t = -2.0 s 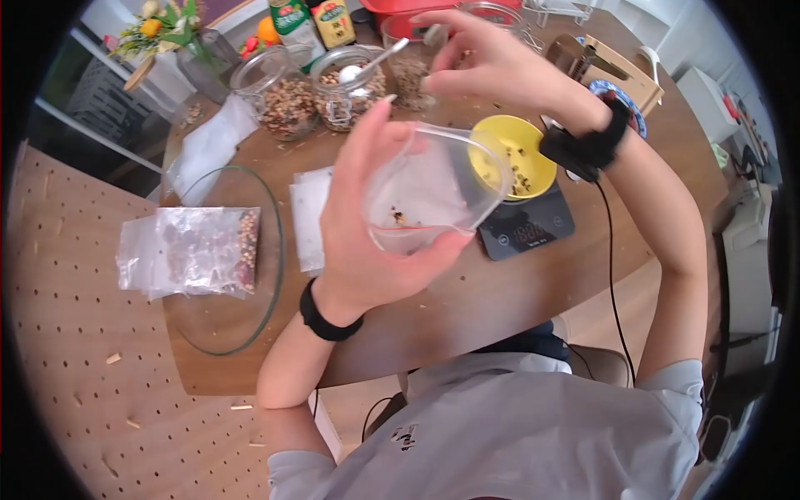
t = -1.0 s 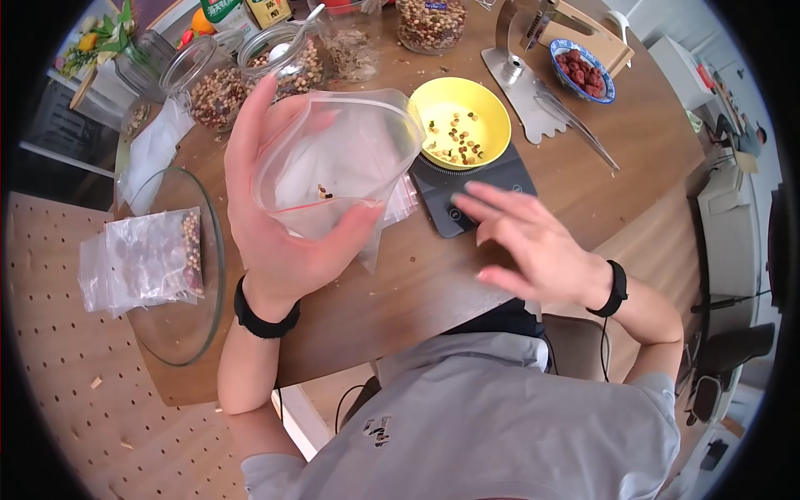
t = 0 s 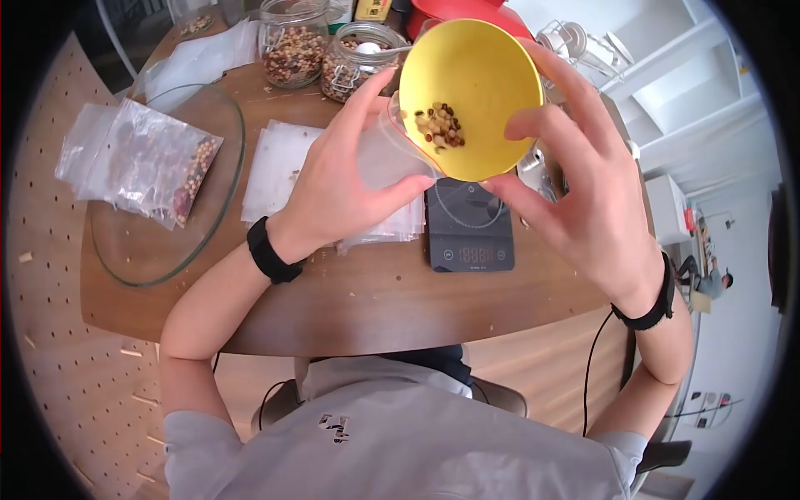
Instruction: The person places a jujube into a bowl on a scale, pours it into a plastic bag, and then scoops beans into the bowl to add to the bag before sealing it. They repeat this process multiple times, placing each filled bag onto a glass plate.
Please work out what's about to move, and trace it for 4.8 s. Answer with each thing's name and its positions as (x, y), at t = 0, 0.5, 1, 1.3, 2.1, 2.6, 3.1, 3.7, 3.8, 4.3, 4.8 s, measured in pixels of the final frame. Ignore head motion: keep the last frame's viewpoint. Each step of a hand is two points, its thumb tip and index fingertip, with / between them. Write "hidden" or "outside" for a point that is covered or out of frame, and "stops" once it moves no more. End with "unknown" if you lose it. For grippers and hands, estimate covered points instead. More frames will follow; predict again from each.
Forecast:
yellow bowl: (471, 100) (483, 102) (490, 184) stops
clear zip bag: (392, 156) (391, 158) (411, 165) (415, 164) (412, 156) (413, 158) (427, 163) (427, 168) (426, 170) (432, 166) (427, 153)
white plastic spoon: (385, 50) (385, 50) (385, 50) (385, 50) outside outside outside (560, 187) (550, 204) (501, 39) outside
left hand: (423, 183)/(392, 68) (426, 187)/(393, 71) (426, 199)/(414, 82) (427, 200)/(413, 78) (425, 188)/(403, 78) (431, 191)/(404, 70) (437, 200)/(419, 83) (424, 196)/(423, 85) (434, 200)/(424, 87) (433, 203)/(431, 89) (428, 189)/(424, 74)
right hand: (508, 177)/(527, 138) (522, 170)/(546, 151) (500, 227)/(511, 210) (487, 137)/(498, 95) outside outside outside (615, 201)/(595, 194) (599, 221)/(582, 215) (559, 51)/(540, 52) outside

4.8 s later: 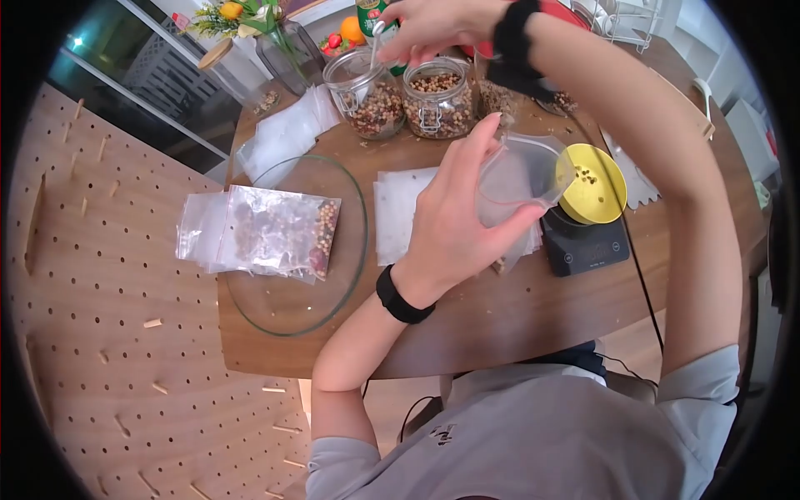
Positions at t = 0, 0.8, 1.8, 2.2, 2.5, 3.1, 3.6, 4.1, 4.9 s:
yellow bowl: (590, 184) (590, 184) (623, 174) (572, 127) (534, 132) (596, 185) (587, 177) stops
clear zip bag: (521, 181) (528, 193) (513, 193) (500, 194) (494, 196) (518, 213) (569, 142) (564, 100) (595, 111)
left hand: (532, 211)/(495, 114) (532, 198)/(489, 121) (518, 200)/(500, 129) (532, 202)/(504, 135) (527, 199)/(499, 131) (529, 213)/(501, 140) (581, 156)/(499, 53) (547, 173)/(531, 132) (583, 194)/(582, 179)
right hand: (384, 50)/(388, 52) (607, 300)/(625, 284) (639, 215)/(650, 200) (615, 183)/(622, 165) (602, 201)/(601, 196) (608, 222)/(623, 209) (575, 232)/(595, 117) (607, 101)/(575, 68) (642, 90)/(626, 95)

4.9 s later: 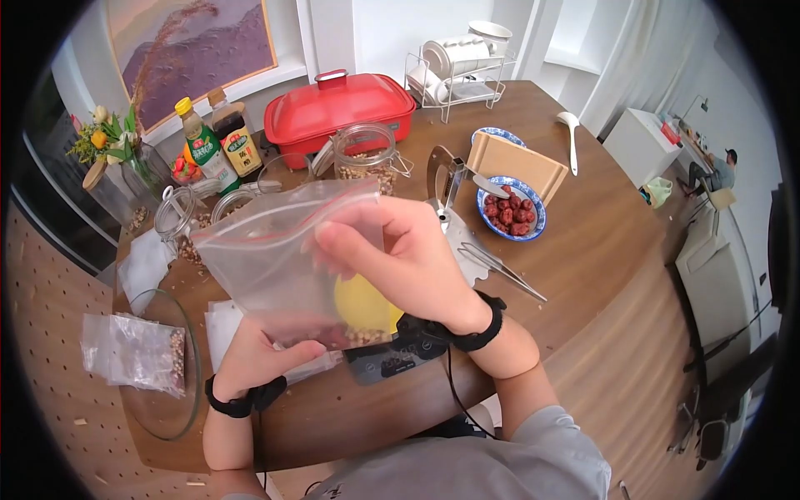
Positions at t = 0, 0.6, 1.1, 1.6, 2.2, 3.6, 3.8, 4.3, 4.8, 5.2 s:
clear zip bag: (300, 265) (295, 355) (365, 352) (337, 360) (266, 358) (161, 381) (175, 384) stops
left hand: (312, 340)/(323, 318) (273, 352)/(280, 341) (315, 378)/(322, 366) (265, 398)/(271, 382) (262, 394)/(275, 384) (160, 367)/(155, 369) (154, 344)/(148, 343) (253, 334)/(247, 325) (318, 297)/(315, 290) (401, 230)/(428, 204)
right hand: (320, 242)/(309, 250) (334, 349)/(335, 338) (338, 368)/(334, 356) (363, 346)/(350, 339) (369, 286)/(367, 283) (395, 490)/(386, 481) outside/(413, 491) outside/(440, 492) (510, 191)/(518, 187) (492, 187)/(498, 180)

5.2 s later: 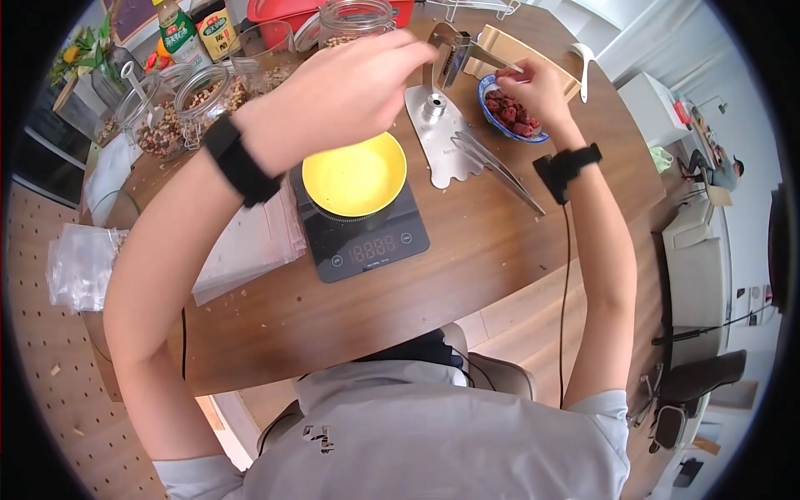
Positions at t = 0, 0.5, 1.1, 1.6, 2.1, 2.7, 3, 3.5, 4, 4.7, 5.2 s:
yellow bowl: (355, 172) (355, 172) (355, 172) (355, 172) (355, 172) (355, 172) (355, 172) (355, 172) (355, 172) (355, 172) (335, 164)
clear zip bag: (252, 237) (252, 237) (252, 237) (252, 237) (230, 227) (235, 225) (241, 230) (252, 230) (250, 220) (256, 227) (262, 213)
dried red jujube: (516, 76) (450, 95) (420, 115) (379, 146) (318, 182) (318, 182) (318, 182) (318, 182) (318, 182) (318, 182) (312, 162)
left hand: (390, 83)/(428, 57) (430, 61)/(504, 51) (432, 83)/(491, 74) (240, 164)/(263, 103) (271, 253)/(251, 140) (271, 255)/(255, 139) (277, 274)/(253, 143) (279, 276)/(255, 143) (228, 273)/(225, 157) (278, 265)/(260, 160) (285, 245)/(251, 150)
right hand: (499, 79)/(505, 75) (435, 102)/(450, 97) (435, 100)/(448, 92) (396, 152)/(397, 138) (399, 221)/(409, 201) (351, 335)/(355, 307) (271, 271)/(274, 235) (272, 242)/(281, 249) (297, 228)/(302, 241) (361, 209)/(373, 167) (355, 220)/(368, 191)

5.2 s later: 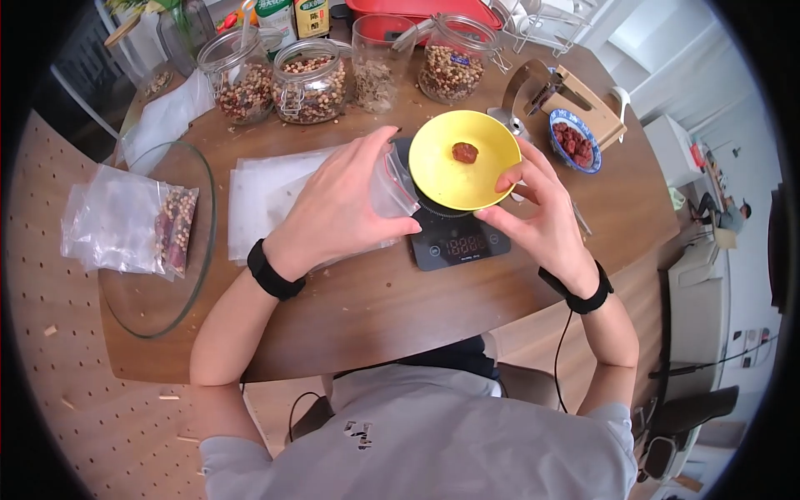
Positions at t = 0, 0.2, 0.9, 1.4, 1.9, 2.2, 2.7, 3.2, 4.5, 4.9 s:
yellow bowl: (465, 160) (439, 138) (470, 129) (456, 166) stops
clear zip bag: (385, 190) (381, 186) (366, 173) (359, 169) (347, 163) (347, 162) (351, 167) (371, 172) (371, 170) (379, 170)
white plastic spoon: (244, 30) (244, 30) (244, 30) (244, 30) (235, 44) (248, 33) (268, 23) outside (337, 47) (337, 47)
dried red jujube: (465, 152) (418, 154) (317, 191) (265, 215) (253, 212) (251, 211) hidden hidden hidden hidden
left hand: (404, 226)/(393, 127) (411, 218)/(386, 110) (408, 207)/(363, 93) (404, 205)/(360, 87) (392, 201)/(352, 82) (390, 201)/(354, 89) (392, 205)/(362, 98) (398, 215)/(379, 109) stops
right hand: (482, 212)/(501, 188) (469, 196)/(476, 162) (486, 180)/(499, 160) (462, 149)/(476, 100) (231, 41)/(234, 26) (238, 17)/(248, 26) outside/(282, 3) outside (351, 58)/(356, 45) (501, 264)/(518, 238)

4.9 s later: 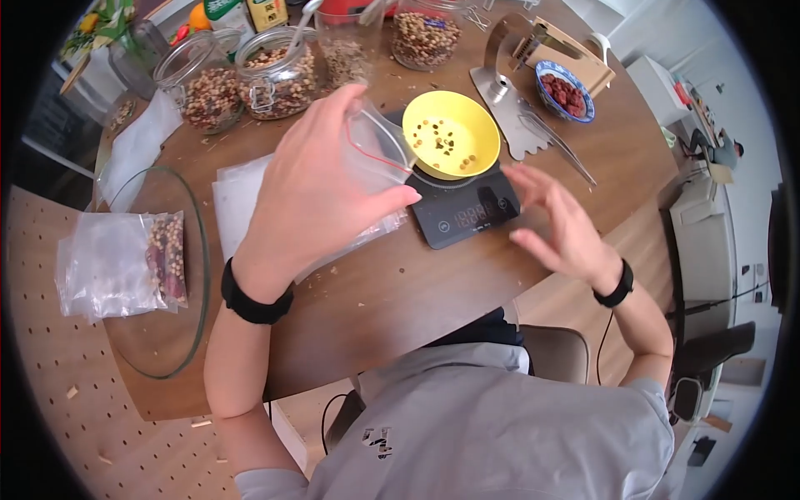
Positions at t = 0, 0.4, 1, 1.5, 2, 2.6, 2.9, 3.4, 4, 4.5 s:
yellow bowl: (451, 135) (451, 135) (455, 136) (425, 87) (408, 81) (446, 134) stops
clear zip bag: (372, 152) (375, 161) (382, 171) (366, 157) (362, 142) (351, 126) (371, 149) (372, 145) (376, 148) (383, 157)
white plastic spoon: (300, 31) (300, 31) (300, 31) (300, 31) (300, 31) (300, 31) (300, 31) (286, 28) (332, 2) (519, 138)
left hand: (401, 194)/(360, 89) (402, 200)/(369, 88) (400, 208)/(374, 96) (402, 183)/(334, 66) (406, 172)/(318, 45) (388, 161)/(306, 50) (402, 183)/(341, 62) (397, 178)/(343, 65) (404, 183)/(348, 64) (405, 188)/(363, 73)
right hand: (515, 231)/(530, 200) (503, 271)/(520, 242) (480, 186)/(492, 158) (472, 154)/(467, 88) (480, 143)/(483, 122) (475, 172)/(483, 118) (362, 65)/(358, 33) (289, 3)/(286, 23) outside (585, 145)/(559, 139)

